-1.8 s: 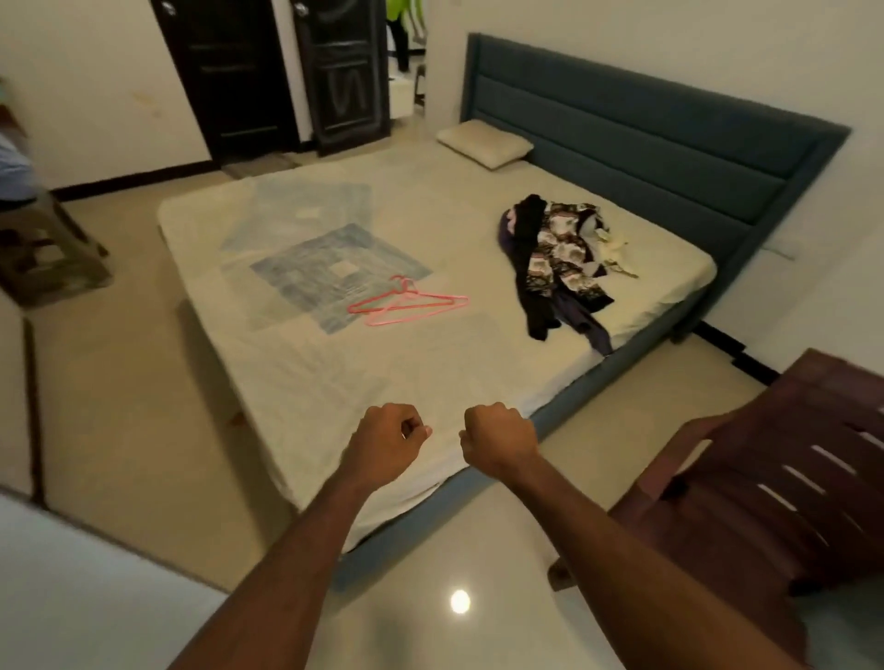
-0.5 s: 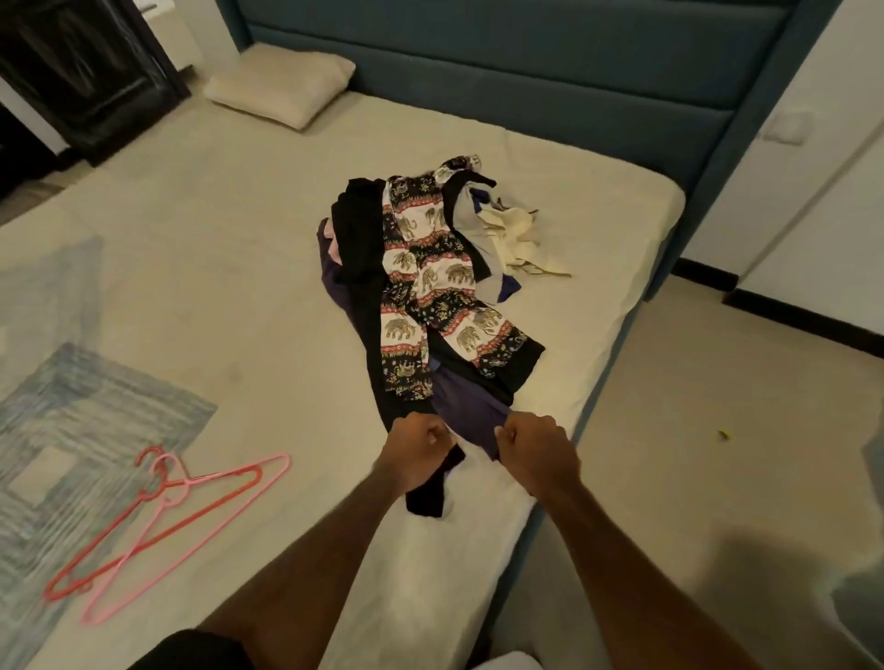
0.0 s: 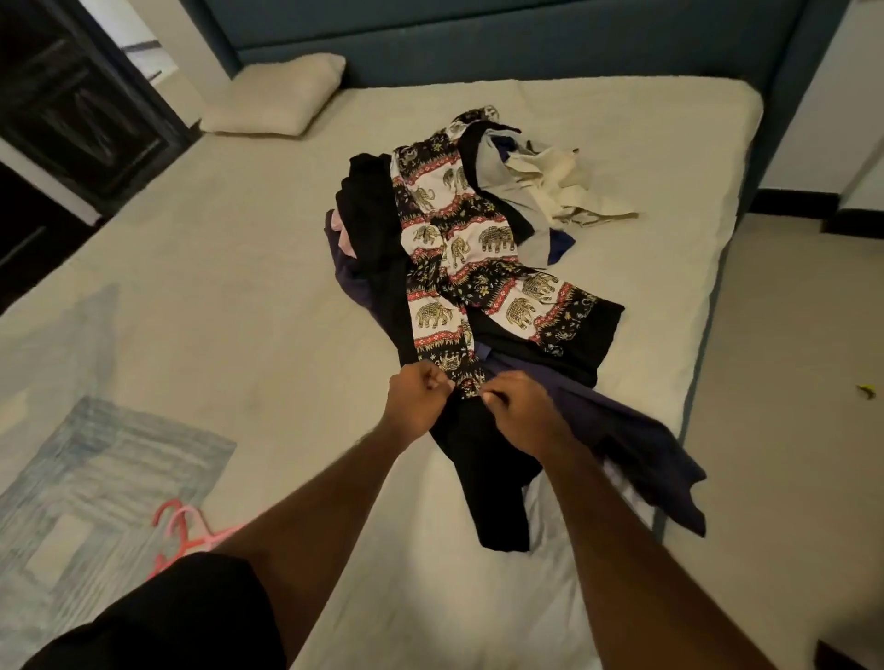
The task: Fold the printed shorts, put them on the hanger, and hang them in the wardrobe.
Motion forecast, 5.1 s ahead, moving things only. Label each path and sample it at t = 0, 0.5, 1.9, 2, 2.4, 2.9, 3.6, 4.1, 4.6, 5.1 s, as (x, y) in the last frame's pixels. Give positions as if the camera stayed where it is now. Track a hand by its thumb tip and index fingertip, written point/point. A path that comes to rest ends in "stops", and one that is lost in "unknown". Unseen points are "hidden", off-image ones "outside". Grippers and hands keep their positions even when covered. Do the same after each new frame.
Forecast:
elephant-print shorts: (459, 256) (425, 324) (470, 559) (471, 554) (453, 566) (505, 397) (449, 128) (451, 321) (498, 378) outside
left hand: (447, 383)/(445, 389) (412, 398)/(410, 391) (386, 523)/(367, 495) (393, 535)/(383, 487) (355, 515)/(368, 498) (293, 257)/(256, 247) unknown
right hand: (488, 393)/(480, 395) (395, 557)/(373, 566) outside (475, 630)/(495, 603) (426, 518)/(413, 514) (527, 364)/(546, 371) unknown

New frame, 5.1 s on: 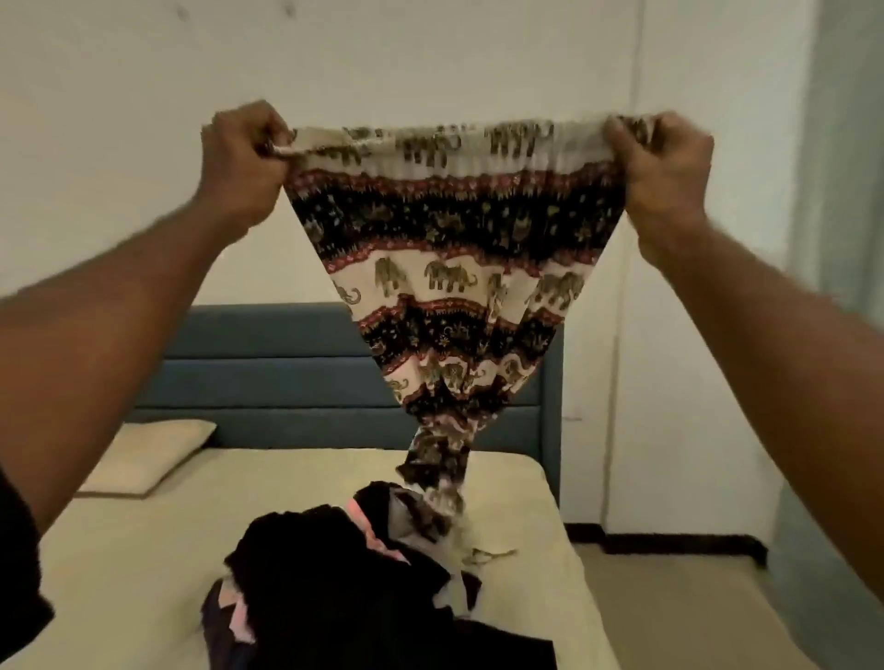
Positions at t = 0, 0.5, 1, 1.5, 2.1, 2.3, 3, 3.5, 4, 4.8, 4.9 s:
elephant-print shorts: (453, 283) outside outside outside outside outside outside outside outside outside outside
left hand: (284, 169)/(291, 155) outside outside outside outside outside outside unknown
right hand: (600, 124)/(619, 146) outside outside outside outside outside outside outside outside unknown

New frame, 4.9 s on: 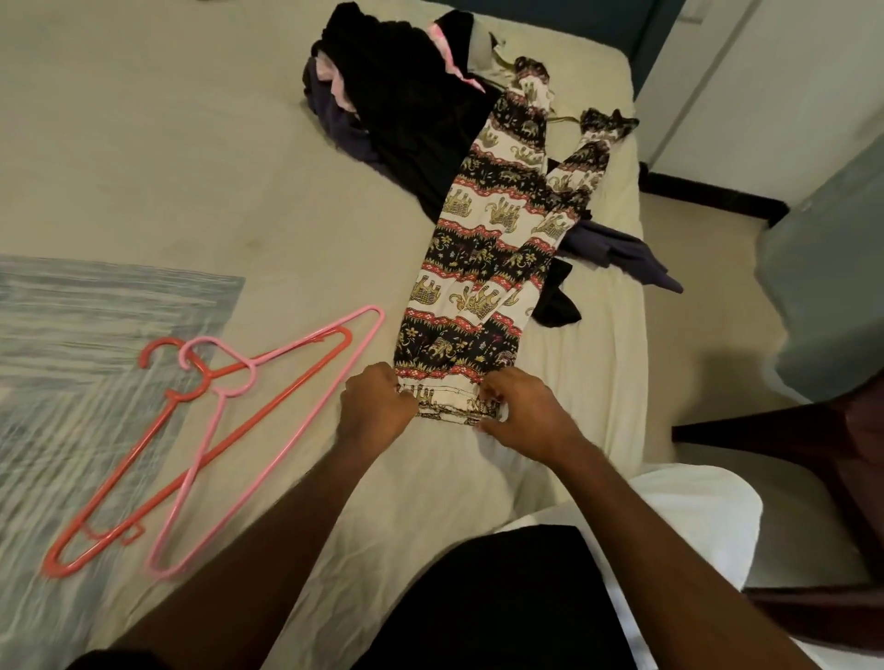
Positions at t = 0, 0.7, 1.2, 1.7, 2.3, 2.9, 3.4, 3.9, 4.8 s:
elephant-print shorts: (486, 256) (488, 256) (483, 280) (473, 320) (492, 240) (492, 240) (480, 273) (503, 271) (514, 263)
left hand: (406, 395)/(399, 391) (410, 386)/(402, 396) (398, 431)/(390, 421) (455, 404)/(425, 398) (623, 249)/(614, 244) (630, 174)/(631, 171) (591, 182)/(571, 173) (604, 169)/(581, 186) (623, 114)/(617, 123)
right hand: (474, 428)/(482, 397) (477, 413)/(475, 389) (479, 474)/(486, 466) (487, 420)/(494, 422) (711, 276)/(711, 281) (698, 161)/(686, 169) (633, 147)/(611, 143) (655, 151)/(647, 150) (642, 157)/(607, 162)

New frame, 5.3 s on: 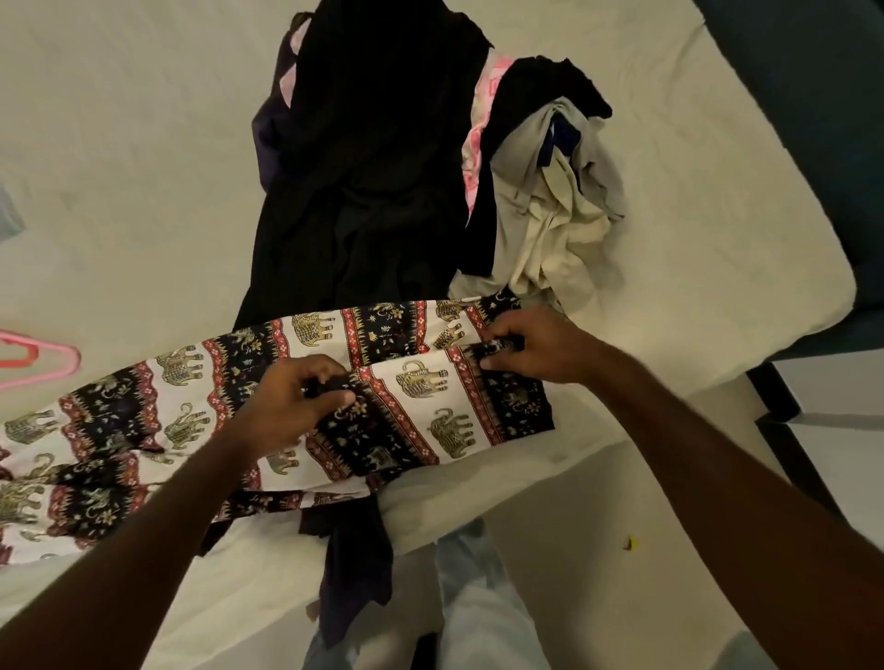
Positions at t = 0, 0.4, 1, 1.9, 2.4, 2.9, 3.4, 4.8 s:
elephant-print shorts: (242, 421) (253, 424) (246, 422) (239, 429) (231, 423) (280, 408) (301, 396) (259, 409)
left hand: (347, 396)/(347, 392) (358, 368)/(361, 365) (359, 390)/(362, 386) (331, 367)/(331, 356) (320, 331)/(306, 315) (115, 477)/(129, 450) outside outside
right hand: (483, 362)/(481, 352) (488, 370)/(481, 349) (500, 414)/(502, 399) (495, 358)/(498, 345) (479, 288)/(482, 260) (259, 374)/(238, 374) (73, 459)/(104, 461) (104, 419)/(133, 395)

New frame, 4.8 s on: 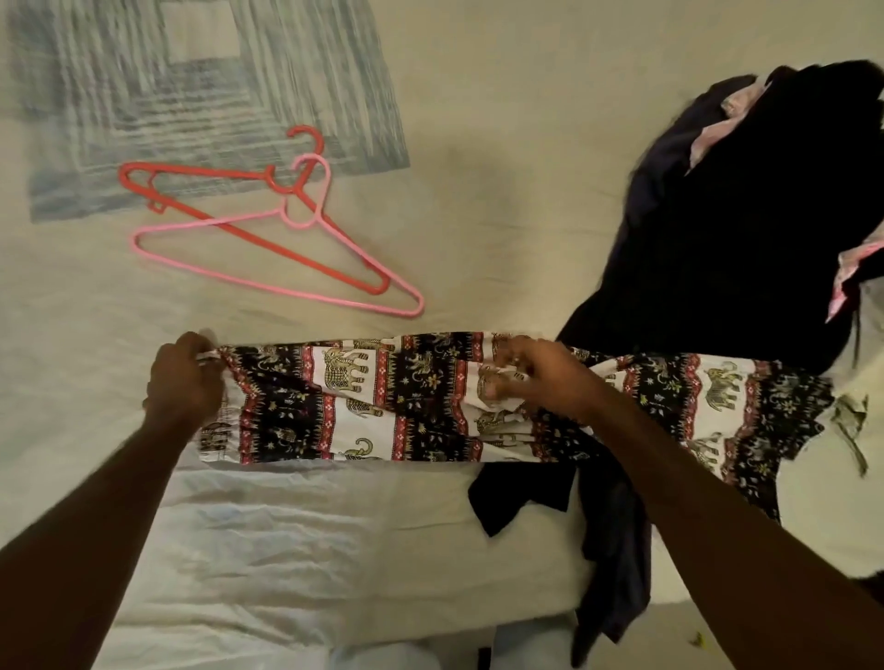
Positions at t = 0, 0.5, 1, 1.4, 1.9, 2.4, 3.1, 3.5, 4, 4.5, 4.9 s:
elephant-print shorts: (497, 401) (513, 401) (467, 396) (503, 395) (604, 426) (556, 404) (562, 402) (586, 397) (635, 394) (649, 410) (657, 407)
left hand: (214, 363)/(213, 352) (256, 363)/(253, 335) (563, 421)/(592, 401) (589, 433)/(606, 409) (671, 435)/(644, 447) (637, 372)/(624, 369) (662, 403)/(662, 355) (760, 426)/(767, 402) (766, 377)/(759, 370) (781, 352)/(782, 358) (802, 399)/(794, 379)
right hand: (485, 386)/(495, 369) (522, 336)/(531, 335) (672, 496)/(704, 466) (743, 512)/(737, 502) outside (808, 383)/(807, 369) (795, 433)/(808, 435) (799, 458)/(803, 433) (795, 474)/(786, 465) (799, 508)/(827, 513) (797, 478)/(807, 466)

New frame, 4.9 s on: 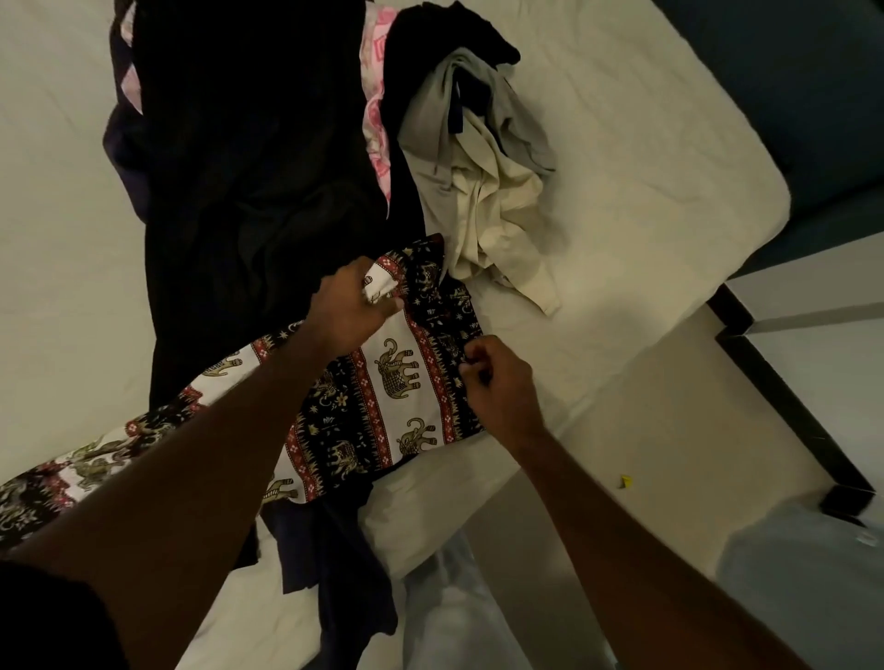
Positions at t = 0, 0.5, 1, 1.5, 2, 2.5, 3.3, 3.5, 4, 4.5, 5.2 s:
elephant-print shorts: (235, 421) (231, 420) (247, 411) (242, 412) (335, 422) (194, 462) (143, 490) (127, 496) (160, 478) (153, 478) (24, 561)
left hand: (402, 301)/(390, 284) (407, 344)/(425, 333) (426, 304)/(421, 278) (415, 321)/(419, 281) (417, 258)/(411, 260) (262, 359)/(260, 360) (122, 431)/(103, 412) (226, 441)/(205, 400) (321, 459)/(262, 367) (320, 459)/(263, 359) outside
right hand: (460, 371)/(467, 351) (429, 397)/(451, 356) (489, 383)/(502, 393) (469, 400)/(478, 387) (500, 339)/(513, 355) (434, 342)/(431, 298) (331, 333)/(343, 304) (375, 310)/(362, 276) (440, 359)/(457, 356) (443, 318)/(437, 305) outside

